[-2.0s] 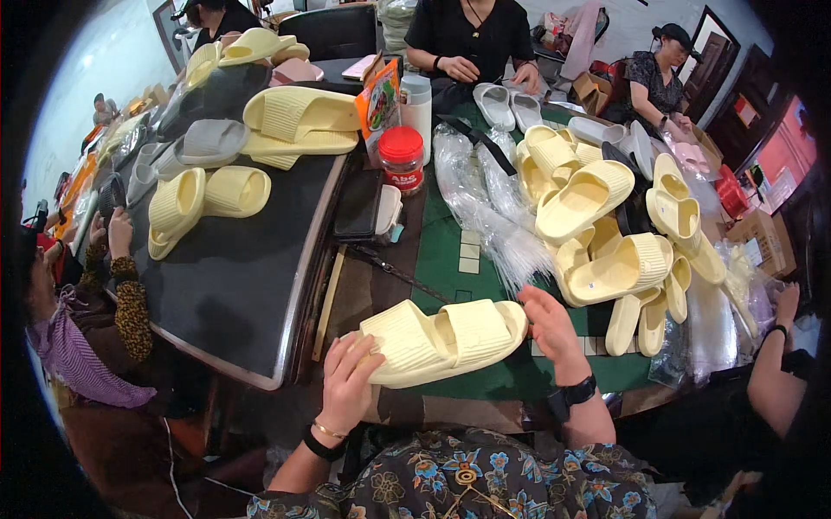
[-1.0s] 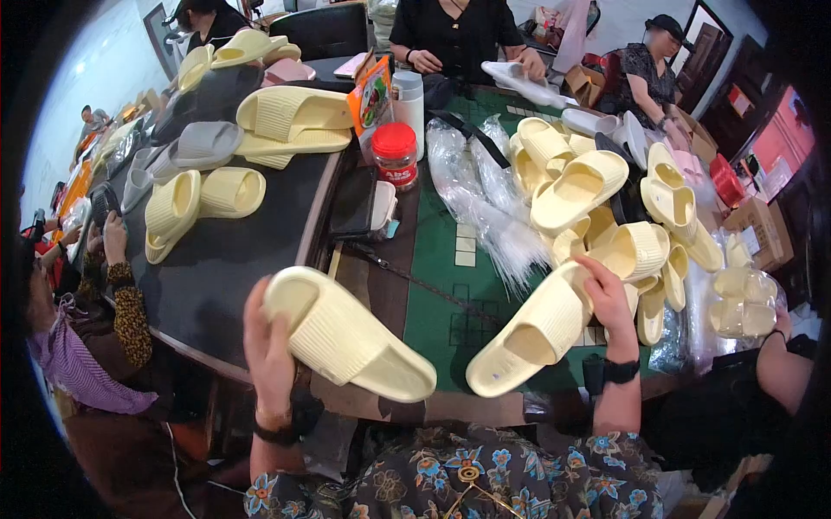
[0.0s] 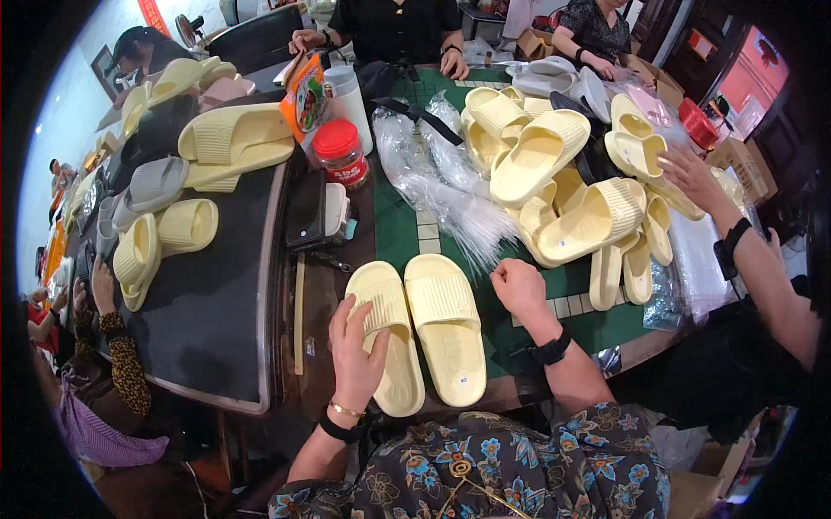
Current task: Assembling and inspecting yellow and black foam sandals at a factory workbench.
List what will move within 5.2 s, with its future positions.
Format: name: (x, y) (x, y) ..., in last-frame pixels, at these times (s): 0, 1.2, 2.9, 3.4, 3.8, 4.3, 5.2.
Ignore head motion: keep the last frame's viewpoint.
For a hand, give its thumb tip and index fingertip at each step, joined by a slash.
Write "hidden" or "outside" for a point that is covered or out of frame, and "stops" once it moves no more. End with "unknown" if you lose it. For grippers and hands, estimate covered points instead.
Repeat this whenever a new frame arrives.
thin clear plastic tie: hidden (477, 359) (423, 391) (431, 394) (431, 380) (429, 360) (399, 335)
left hand: (383, 333)/(367, 306) (479, 370)/(486, 362) (395, 375)/(391, 385) (392, 357)/(383, 369) (390, 343)/(381, 357) (393, 341)/(386, 353) (377, 341)/(372, 328)
right hand: (494, 274)/(502, 277) (468, 253)/(451, 244) (454, 411)/(460, 405) (463, 418)/(479, 410) (468, 401)/(487, 401) (466, 385)/(485, 387) (429, 338)/(437, 337)

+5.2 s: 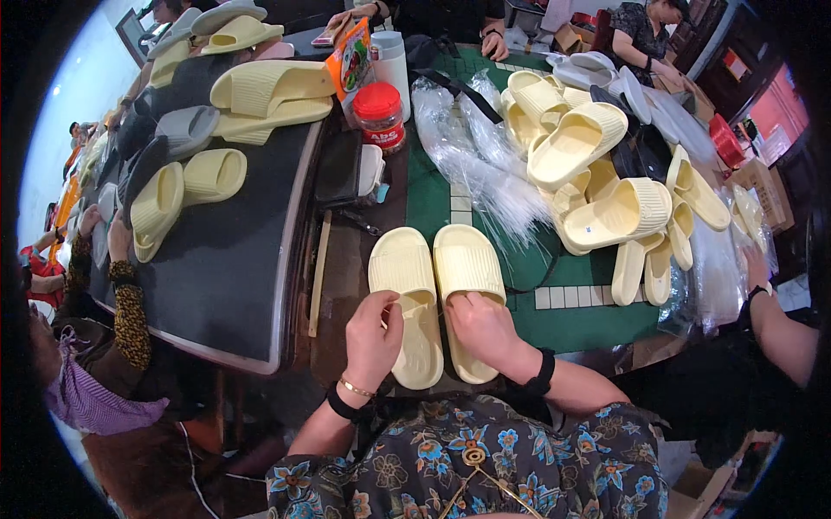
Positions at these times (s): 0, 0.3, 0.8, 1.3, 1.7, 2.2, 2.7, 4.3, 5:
thin clear plastic tie: (422, 304) (436, 310) (427, 280) (421, 245) (422, 241) (429, 241) (425, 242) hidden hidden
left hand: (399, 308)/(396, 293) (427, 335)/(427, 321) (372, 281)/(371, 274) (367, 245)/(355, 237) (369, 245)/(361, 233) (397, 243)/(394, 237) (412, 249)/(409, 243) (423, 252)/(421, 251) (174, 205)/(177, 196)
right hand: (451, 311)/(459, 310) (458, 313)/(459, 308) (479, 299)/(477, 288) (469, 222)/(473, 224) (472, 223)/(472, 224) (470, 223)/(472, 222) (433, 243)/(436, 240) (433, 253)/(435, 247) (481, 275)/(476, 228)

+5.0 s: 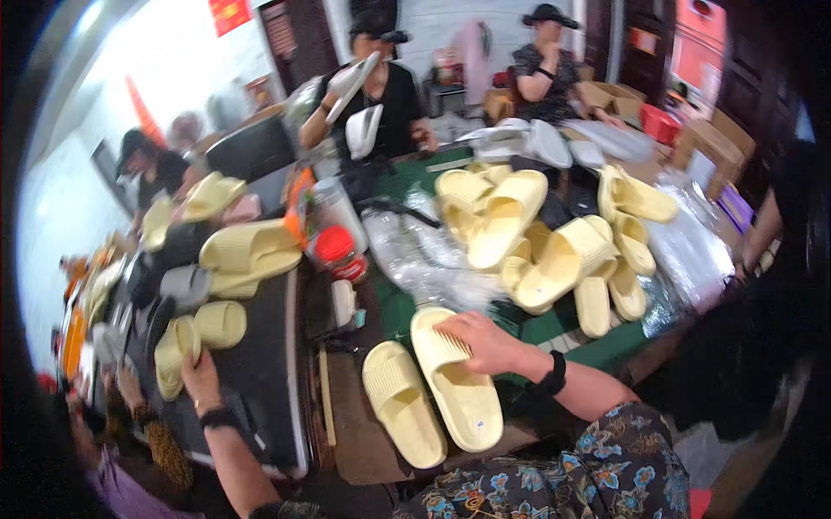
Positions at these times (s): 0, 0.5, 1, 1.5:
yellow foam sandal: (404, 402) (568, 172) (579, 179) (579, 179)
yellow foam sandal: (456, 378) (594, 188) (611, 204) (611, 204)
yellow foam sandal: (173, 366) (225, 410) (430, 401) (374, 435)
yellow foam sandal: (180, 343) (208, 389) (453, 333) (515, 346)
left hand: (188, 351)/(189, 342) (253, 430)/(251, 424) (398, 445)/(382, 409) (316, 414)/(318, 399)
right hand: (456, 361)/(439, 326) (597, 166)/(625, 141) (472, 307)/(457, 301) (525, 288)/(516, 287)

